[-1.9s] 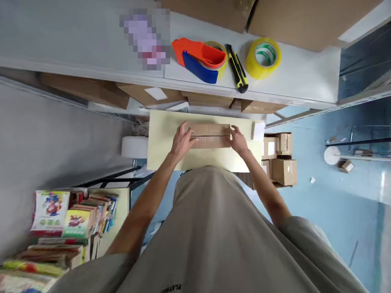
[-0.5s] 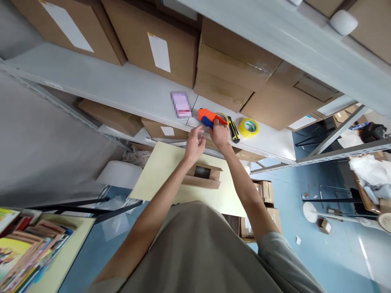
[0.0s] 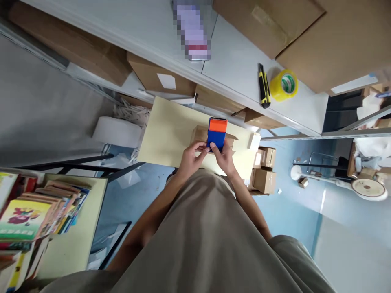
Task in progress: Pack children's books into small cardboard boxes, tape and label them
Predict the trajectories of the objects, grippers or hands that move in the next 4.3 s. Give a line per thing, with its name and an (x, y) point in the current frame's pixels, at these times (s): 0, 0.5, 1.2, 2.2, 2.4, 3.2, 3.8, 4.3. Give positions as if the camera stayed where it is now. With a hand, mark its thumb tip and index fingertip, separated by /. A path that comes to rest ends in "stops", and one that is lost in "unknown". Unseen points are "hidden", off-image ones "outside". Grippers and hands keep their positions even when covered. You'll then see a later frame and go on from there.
small brown cardboard box: (204, 137) (204, 137) (204, 137) (212, 142) stops
orange and blue tape dispenser: (217, 134) (203, 153) (199, 154) (210, 139) (211, 140) (204, 139) (221, 141) (265, 151)
left hand: (211, 148)/(208, 146) (192, 142)/(192, 142) (187, 140)/(187, 145) (195, 134)/(195, 140) (191, 136)/(191, 137) (207, 140)/(207, 126) (203, 144)/(203, 134) (201, 144)/(199, 134)
right hand: (212, 142)/(213, 141) (200, 163)/(207, 156) (196, 158)/(206, 160) (206, 140)/(218, 145) (207, 140)/(219, 145) (198, 141)/(212, 141) (213, 143)/(229, 148) (261, 152)/(270, 154)

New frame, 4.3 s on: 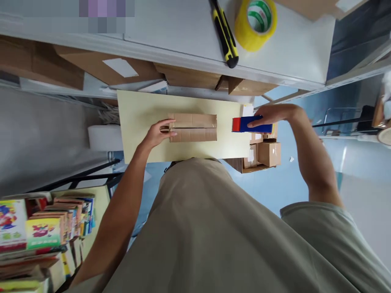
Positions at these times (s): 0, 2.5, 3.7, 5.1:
orange and blue tape dispenser: (252, 125) (223, 147) (215, 173) (231, 150)
left hand: (178, 133)/(175, 122) (183, 154)/(171, 147) (204, 176)/(205, 178) (196, 147)/(191, 144)
right hand: (246, 127)/(259, 127) (220, 154)/(217, 148) (216, 180)/(217, 169) (230, 155)/(234, 149)

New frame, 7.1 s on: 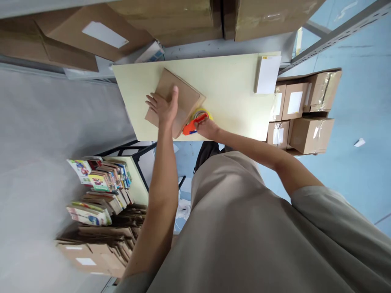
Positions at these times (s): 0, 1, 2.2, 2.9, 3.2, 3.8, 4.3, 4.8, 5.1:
small brown cardboard box: (175, 102) (173, 107) (174, 108) (151, 125) (151, 125) (151, 125) (171, 110) (176, 108) (174, 108)
orange and blue tape dispenser: (196, 123) (220, 106) (218, 108) (170, 67) outside outside outside stops
left hand: (179, 92)/(153, 90) (197, 108)/(184, 84) (203, 127)/(204, 114) (167, 101)/(156, 82) (66, 12)/outside (151, 96)/(126, 62) (189, 130)/(186, 119) (190, 125)/(187, 116) (193, 126)/(188, 116)
right hand: (200, 127)/(197, 125) (222, 115)/(221, 107) (218, 117)/(220, 113) (164, 84)/(180, 77) outside outside (205, 139)/(204, 138) (207, 128)/(207, 124) (207, 125)/(204, 122)

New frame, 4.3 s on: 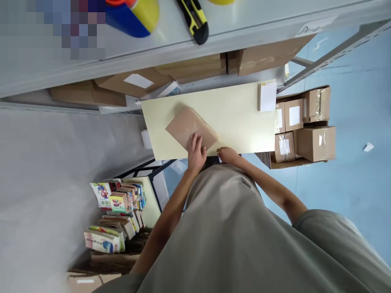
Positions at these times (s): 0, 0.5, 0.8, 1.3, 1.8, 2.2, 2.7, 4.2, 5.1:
small brown cardboard box: (191, 130) (194, 129) (193, 128) (197, 133) (197, 131) (215, 127) (215, 128) (224, 114) (224, 116)
left hand: (205, 146)/(202, 137) (206, 142)/(202, 134) (209, 142)/(203, 134) (191, 107)/(185, 105) (185, 114)/(183, 121) (203, 135)/(200, 134) (203, 131)/(205, 132) (234, 116)/(234, 103) (259, 124)/(261, 112)
right hand: (219, 153)/(217, 152) (220, 143)/(219, 140) (220, 140)/(216, 138) (219, 138)/(218, 145) (222, 129)/(218, 138) (238, 120)/(239, 126) (237, 125)/(235, 133) (256, 98)/(256, 83) (270, 128)/(265, 131)

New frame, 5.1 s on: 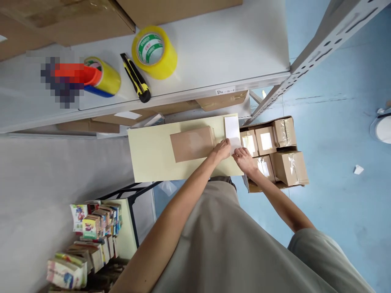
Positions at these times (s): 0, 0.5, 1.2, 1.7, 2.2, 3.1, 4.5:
white label with a yellow corner: (232, 132) (232, 133) (233, 152) (200, 145) (101, 136) (58, 118) (156, 171)
left hand: (227, 152)/(230, 140) (226, 152)/(229, 138) (222, 146)/(224, 153) (179, 150)/(185, 149) (71, 148)/(85, 148) outside/(30, 130) (161, 175)/(164, 174)
right hand: (236, 156)/(233, 158) (235, 156)/(232, 159) (241, 142)/(242, 143) (207, 132)/(212, 131) (73, 121)/(100, 117) (20, 98)/(29, 100) (153, 176)/(164, 174)

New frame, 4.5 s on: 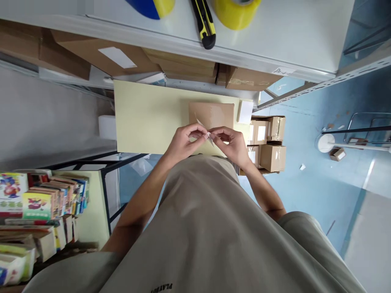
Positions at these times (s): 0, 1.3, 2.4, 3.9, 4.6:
white label with a yellow corner: (205, 132) (160, 128) (221, 133) (211, 119) (210, 119)
left hand: (212, 136)/(207, 137) (112, 99)/(111, 103) (219, 140)/(212, 141) (198, 121)/(199, 124) (198, 121)/(199, 124)
right hand: (209, 134)/(208, 137) (166, 133)/(174, 139) (227, 121)/(225, 123) (223, 118)/(223, 121) (223, 118)/(223, 121)

